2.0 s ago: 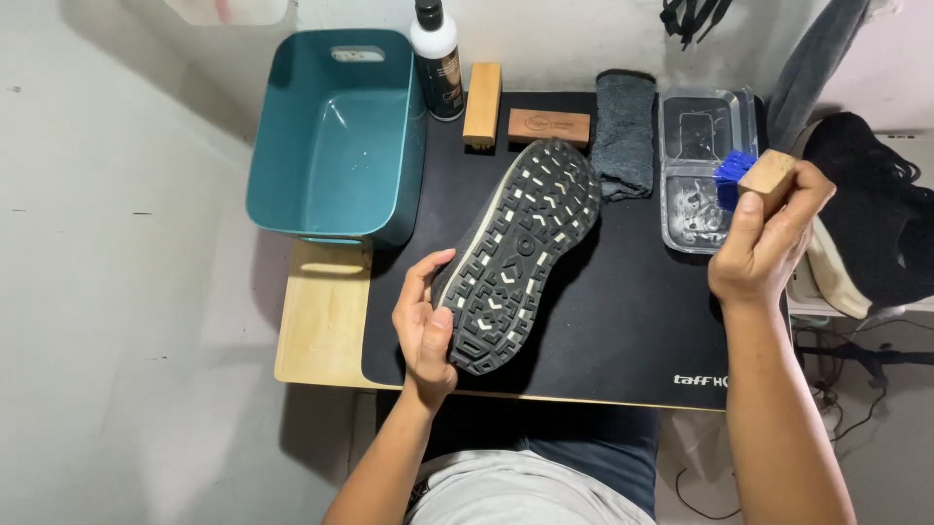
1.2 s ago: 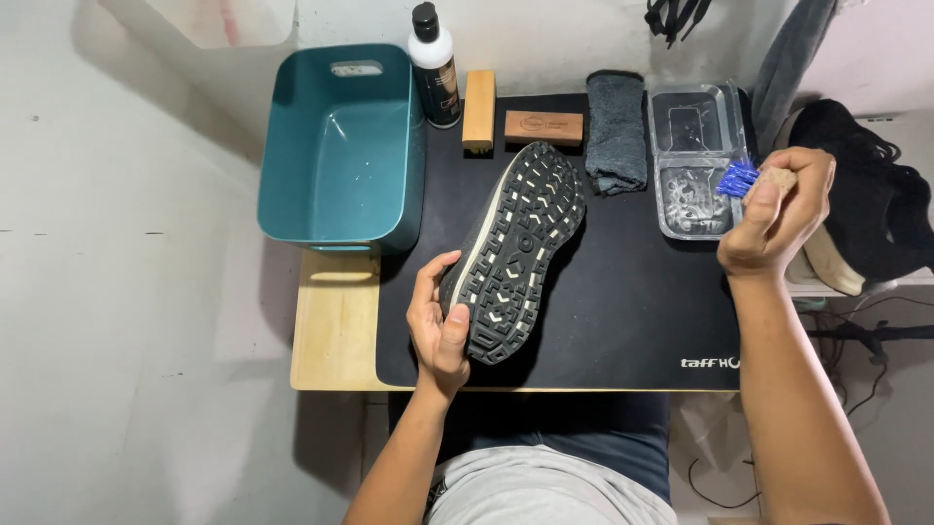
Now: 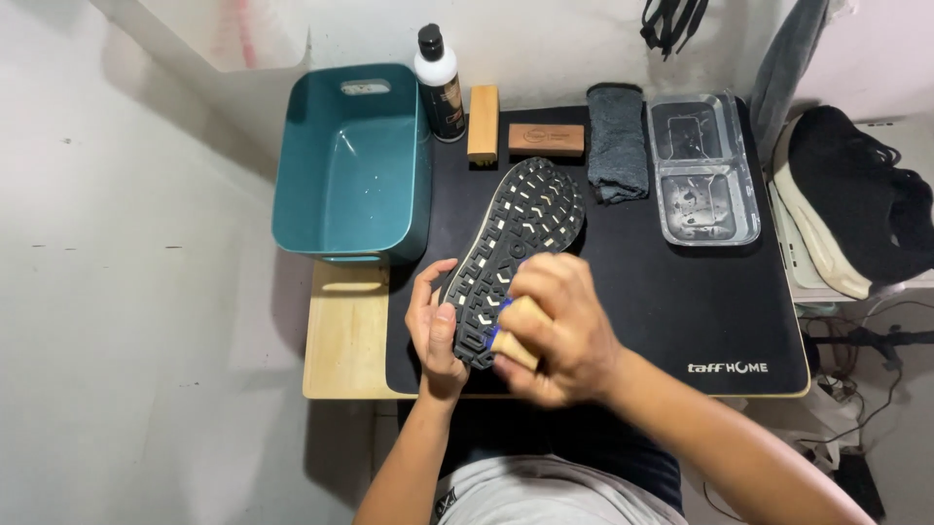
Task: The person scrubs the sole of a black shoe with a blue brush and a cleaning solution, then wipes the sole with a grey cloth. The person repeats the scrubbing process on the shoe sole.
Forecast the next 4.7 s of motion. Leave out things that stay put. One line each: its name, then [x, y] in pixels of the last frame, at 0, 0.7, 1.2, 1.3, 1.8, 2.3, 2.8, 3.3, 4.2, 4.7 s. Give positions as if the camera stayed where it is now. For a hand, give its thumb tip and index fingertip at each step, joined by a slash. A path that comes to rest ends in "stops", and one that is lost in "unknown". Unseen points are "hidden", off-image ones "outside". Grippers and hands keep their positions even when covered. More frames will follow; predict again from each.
black shoe with treaded sole: [512, 251] [509, 257] [499, 256] [498, 251] [509, 238] [507, 246] [527, 239] [509, 240] [513, 237] [503, 254]
wooden brush with blue bristles: [515, 330] [539, 272] [525, 268] [512, 299] [515, 312] [543, 224] [530, 323] [522, 300] [526, 294] [548, 230]
left hand: [446, 307]/[453, 260] [455, 311]/[456, 262] [448, 308]/[456, 260] [447, 308]/[455, 261] [454, 305]/[459, 254] [524, 372]/[468, 241] [523, 312]/[487, 245] [511, 294]/[475, 241] [525, 312]/[480, 246] [526, 320]/[472, 246]
right hand: [491, 364]/[498, 322] [525, 297]/[530, 259] [508, 297]/[511, 259] [495, 324]/[499, 284] [516, 338]/[504, 299] [523, 244]/[526, 196] [528, 373]/[509, 326] [505, 340]/[504, 300] [514, 333]/[512, 298] [533, 254]/[530, 194]

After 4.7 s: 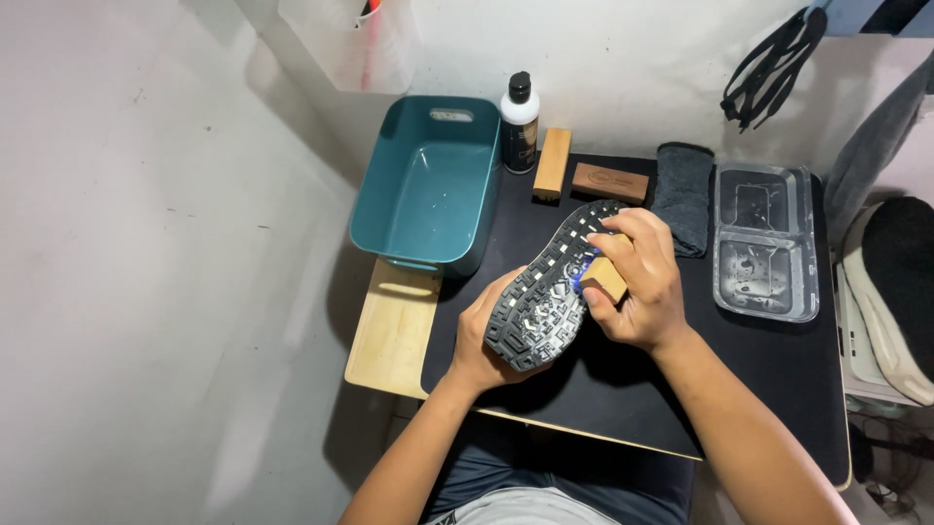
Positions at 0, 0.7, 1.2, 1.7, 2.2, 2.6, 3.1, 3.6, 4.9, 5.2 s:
black shoe with treaded sole: [556, 287] [549, 309] [557, 291] [573, 257] [555, 262] [552, 265] [556, 259] [569, 250] [588, 256] [573, 259]
wooden brush with blue bristles: [601, 273] [607, 291] [612, 281] [563, 349] [674, 240] [500, 388] [502, 377] [520, 356] [551, 361] [610, 259]
left hand: [567, 351]/[529, 275] [562, 379]/[516, 290] [567, 369]/[516, 267] [552, 334]/[523, 255] [547, 335]/[513, 255] [532, 331]/[505, 257] [499, 296]/[505, 260] [504, 299]/[510, 259] [556, 329]/[529, 262] [565, 327]/[534, 253]
right hand: [584, 292]/[590, 237] [591, 311]/[603, 262] [592, 305]/[611, 258] [549, 393]/[551, 337] [716, 236]/[677, 229] [480, 422]/[472, 381] [478, 400]/[486, 360] [494, 388]/[500, 341] [520, 385]/[523, 348] [583, 270]/[602, 247]

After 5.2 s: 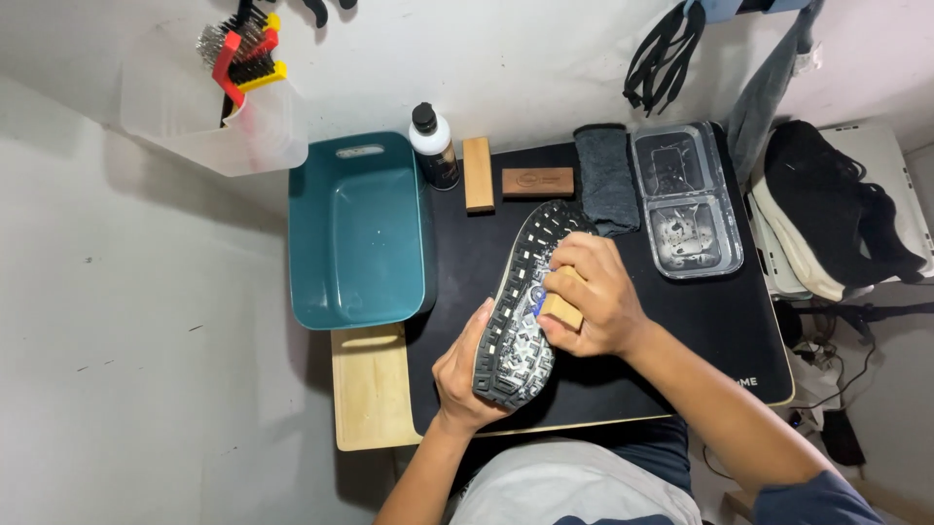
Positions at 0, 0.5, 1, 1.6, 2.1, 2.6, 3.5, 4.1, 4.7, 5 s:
black shoe with treaded sole: [525, 306] [529, 307] [541, 303] stops
wooden brush with blue bristles: [559, 300] [575, 288] [638, 272] [646, 280] [538, 427] [546, 442] [527, 420] [570, 333] [562, 365] [580, 329]
left hand: [535, 375]/[487, 309] [531, 385]/[487, 317] [541, 382]/[490, 313] [549, 388]/[491, 313] [506, 368]/[486, 319] [507, 367]/[487, 320] [500, 352]/[488, 317] [540, 379]/[494, 318] stops
right hand: [538, 321]/[548, 287] [557, 297]/[561, 271] [677, 260]/[641, 253] [748, 259]/[646, 259] [530, 478]/[519, 412] [541, 491]/[519, 425] [508, 468]/[503, 424] [554, 355]/[559, 322] [549, 396]/[550, 343] [562, 354]/[565, 312]

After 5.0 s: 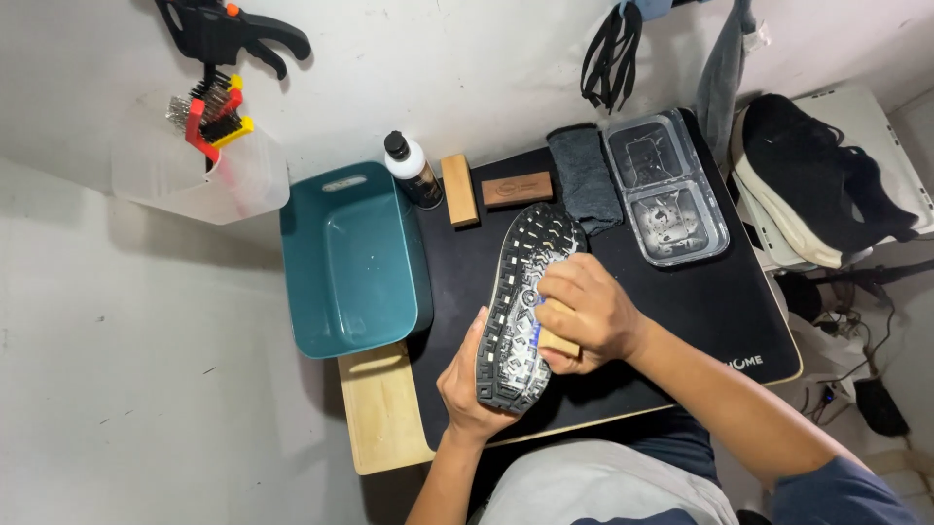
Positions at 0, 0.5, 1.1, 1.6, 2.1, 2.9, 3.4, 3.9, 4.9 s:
wooden brush with blue bristles: [558, 328] [560, 313] [542, 398] [535, 419] [527, 423] [541, 302] [529, 331] [519, 356] [525, 337]
left hand: [531, 377]/[478, 324] [530, 376]/[476, 325] [522, 377]/[474, 323] [497, 366]/[472, 321] [497, 363]/[470, 324] [528, 384]/[474, 327] [515, 372]/[473, 325] [509, 377]/[469, 328] [518, 370]/[474, 327]
right hand: [542, 355]/[543, 314] [543, 338]/[547, 301] [540, 444]/[529, 395] [519, 456]/[515, 421] [511, 463]/[506, 430] [521, 319]/[527, 288] [515, 360]/[517, 315] [511, 390]/[508, 340] [501, 372]/[511, 323]

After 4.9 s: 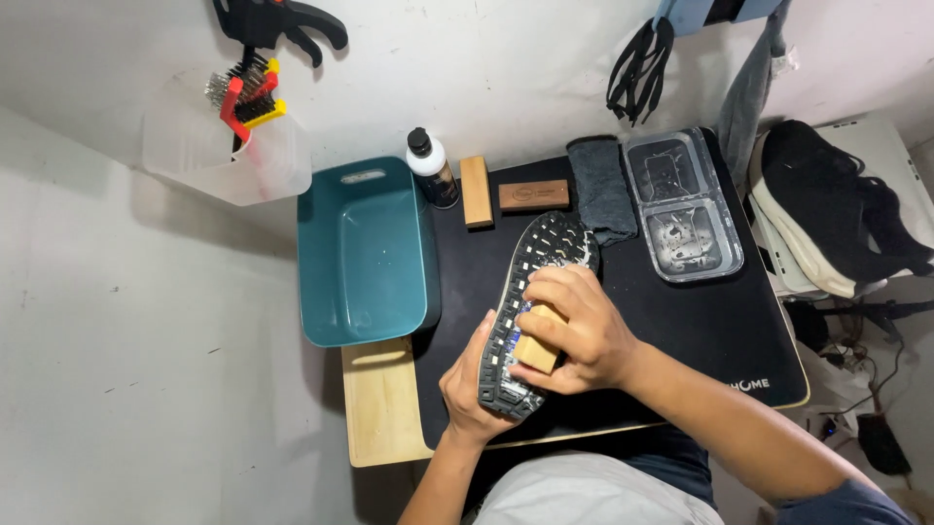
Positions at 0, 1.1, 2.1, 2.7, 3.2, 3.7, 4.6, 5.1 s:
wooden brush with blue bristles: [537, 338] [548, 295] [539, 307] [516, 419] [513, 409] [523, 405] [525, 407] [648, 289]
left hand: [526, 372]/[485, 325] [542, 392]/[489, 323] [525, 378]/[484, 326] [495, 368]/[482, 324] [517, 376]/[483, 324] [524, 378]/[483, 322] [528, 386]/[485, 325] [534, 384]/[482, 323]
right hand: [510, 371]/[524, 323] [535, 329]/[541, 287] [527, 344]/[537, 302] [518, 466]/[495, 427] [527, 466]/[495, 426] [528, 448]/[500, 418] [530, 472]/[503, 429] [721, 275]/[649, 272]

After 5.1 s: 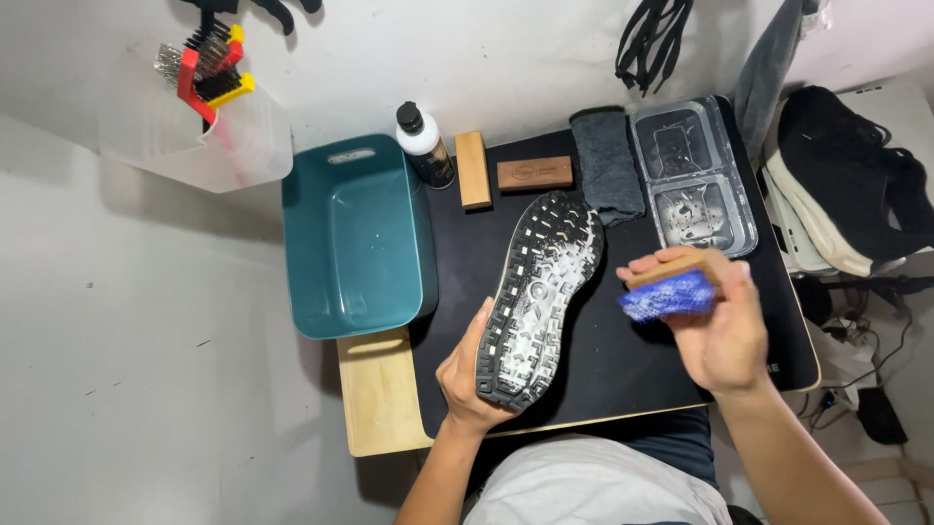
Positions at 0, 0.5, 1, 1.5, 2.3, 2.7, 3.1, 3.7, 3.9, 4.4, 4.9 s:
black shoe with treaded sole: [536, 302] [538, 302] [533, 311] [519, 321] [506, 322] [505, 323] [510, 323] [513, 321] [517, 324] stops
wooden brush with blue bristles: [668, 289] [720, 329] stops
grey cloth: [607, 165] [607, 165] [607, 165] [607, 160] [595, 296] [596, 286] [576, 239] [572, 240] [572, 245] [580, 275] [539, 362]
left hand: [538, 380]/[482, 315] [543, 380]/[480, 315] [540, 390]/[475, 322] [536, 391]/[458, 333] [529, 386]/[447, 340] [528, 389]/[445, 340] [530, 395]/[452, 338] [526, 390]/[461, 339] [502, 380]/[463, 342] [526, 397]/[461, 341] [538, 399]/[462, 339]
right hand: [742, 263]/[661, 259] [712, 351]/[721, 294] [665, 269]/[677, 234] [629, 213]/[609, 195] [595, 283]/[636, 293] [598, 268]/[617, 258] [578, 232]/[570, 210] [581, 245]/[572, 226] [586, 259]/[576, 231] [598, 286]/[579, 263] [556, 356]/[531, 348]

